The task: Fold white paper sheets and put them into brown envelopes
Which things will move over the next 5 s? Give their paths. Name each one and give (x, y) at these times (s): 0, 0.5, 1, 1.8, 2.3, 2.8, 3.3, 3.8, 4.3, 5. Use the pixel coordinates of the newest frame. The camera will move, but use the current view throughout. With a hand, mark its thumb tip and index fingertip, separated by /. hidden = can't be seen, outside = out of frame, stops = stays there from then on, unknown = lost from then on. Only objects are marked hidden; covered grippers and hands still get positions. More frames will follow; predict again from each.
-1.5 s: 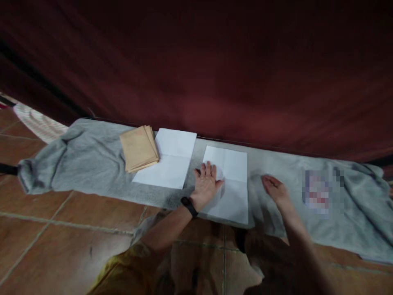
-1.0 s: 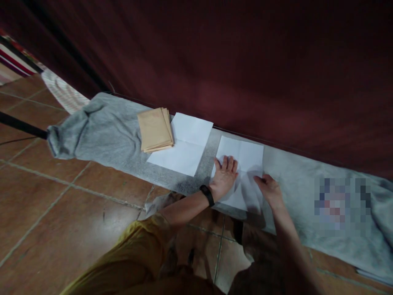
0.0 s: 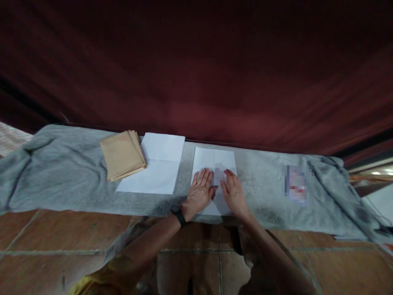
left hand: (214, 190)/(213, 175) (207, 192)/(203, 176) (217, 178)/(218, 167) (203, 163)/(200, 153) (217, 195)/(215, 180) (221, 216)/(220, 194) (220, 217)/(224, 197) (214, 197)/(213, 182) (208, 190)/(209, 176) (207, 164)/(205, 154)
right hand: (224, 183)/(224, 173) (223, 191)/(228, 177) (224, 176)/(223, 166) (226, 168)/(229, 159) (216, 185)/(214, 173) (221, 188)/(220, 175) (224, 185)/(223, 172) (216, 192)/(214, 178) (223, 184)/(227, 173) (217, 161)/(217, 155)

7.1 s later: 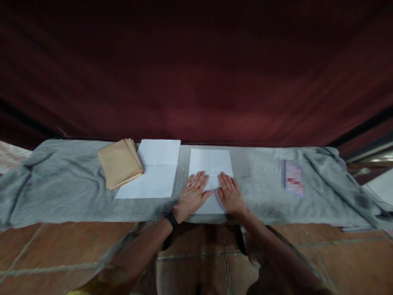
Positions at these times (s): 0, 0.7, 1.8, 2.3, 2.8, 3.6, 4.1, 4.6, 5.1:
left hand: (211, 193)/(209, 178) (212, 196)/(213, 185) (215, 201)/(216, 185) (215, 201)/(215, 185) (217, 203)/(215, 186) (218, 206)/(215, 187) (213, 194)/(213, 179) (212, 187)/(214, 174) (214, 183)/(215, 171)
right hand: (219, 190)/(219, 176) (217, 197)/(216, 182) (255, 273)/(228, 259) unknown

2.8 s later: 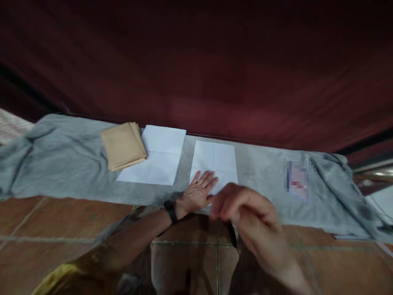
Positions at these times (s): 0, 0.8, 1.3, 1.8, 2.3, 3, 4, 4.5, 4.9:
left hand: (217, 196)/(217, 180) (217, 199)/(216, 180) (214, 187)/(215, 172) (213, 180)/(216, 168) (215, 177)/(217, 165) (216, 175)/(218, 163) (211, 160)/(213, 151) (181, 183)/(199, 172) (184, 183)/(202, 177)
right hand: (236, 216)/(219, 220) (217, 188)/(216, 174) (217, 190)/(213, 179) (216, 189)/(214, 177) (216, 188)/(215, 174) (216, 188)/(215, 175) (219, 185)/(216, 174) (239, 189)/(227, 177) (238, 192)/(227, 179)

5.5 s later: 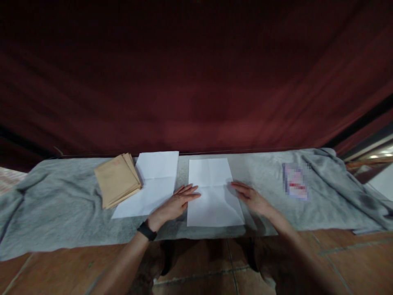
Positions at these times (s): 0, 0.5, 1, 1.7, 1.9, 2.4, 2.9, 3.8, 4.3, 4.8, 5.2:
left hand: (183, 202)/(200, 197) (207, 187)/(209, 175) (210, 188)/(210, 176) (208, 172)/(208, 162) (207, 172)/(207, 163) (201, 171)/(198, 161) (196, 171)/(191, 162) (214, 200)/(207, 185) (202, 203)/(193, 190) (200, 203)/(192, 190) (224, 183)/(218, 175)
right hand: (238, 193)/(229, 186) (208, 182)/(205, 175) (202, 170)/(201, 165) (214, 168)/(215, 160) (215, 168)/(215, 159) (211, 168)/(212, 159) (225, 168)/(227, 160) (216, 200)/(214, 186) (232, 200)/(235, 187) (220, 209)/(218, 196) (221, 209)/(219, 197)

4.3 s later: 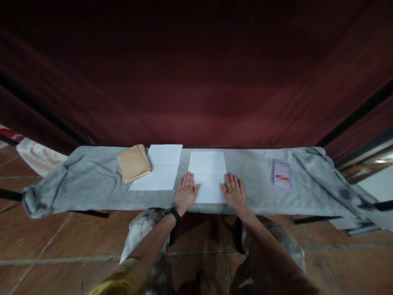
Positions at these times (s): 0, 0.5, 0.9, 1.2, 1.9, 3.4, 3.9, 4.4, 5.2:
left hand: (198, 185)/(192, 175) (197, 185)/(191, 175) (218, 171)/(214, 165) (209, 163)/(204, 157) (209, 160)/(203, 154) (216, 170)/(214, 162) (203, 163)/(198, 156) (202, 173)/(200, 164) (200, 201)/(200, 189)
right hand: (223, 185)/(227, 175) (213, 191)/(212, 181) (213, 191)/(213, 183) (213, 191)/(213, 181) (213, 192)/(213, 181) (210, 185)/(212, 176) (210, 185)/(211, 175) (209, 176)/(211, 167) (211, 194)/(211, 184)

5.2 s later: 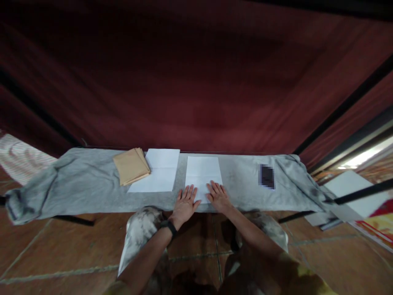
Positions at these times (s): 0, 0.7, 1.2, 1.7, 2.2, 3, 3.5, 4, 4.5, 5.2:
white paper sheet: (203, 178) (204, 178) (204, 172) (201, 170) (201, 173) stops
left hand: (198, 202)/(197, 191) (189, 201)/(195, 196) (188, 178)/(188, 176) (187, 177)/(183, 166) (188, 176)/(189, 168) (203, 180)/(203, 171) (200, 181)/(203, 172) (199, 174)/(198, 166) (202, 173)/(201, 166) (203, 172)/(202, 165)
right hand: (208, 196)/(207, 186) (227, 192)/(218, 184) (222, 183)/(219, 185) (219, 176)/(218, 177) (218, 177)/(219, 177) (212, 175)/(210, 171) (201, 172)/(199, 168) (202, 171)/(201, 165) (207, 171)/(208, 165) (210, 171)/(213, 164)

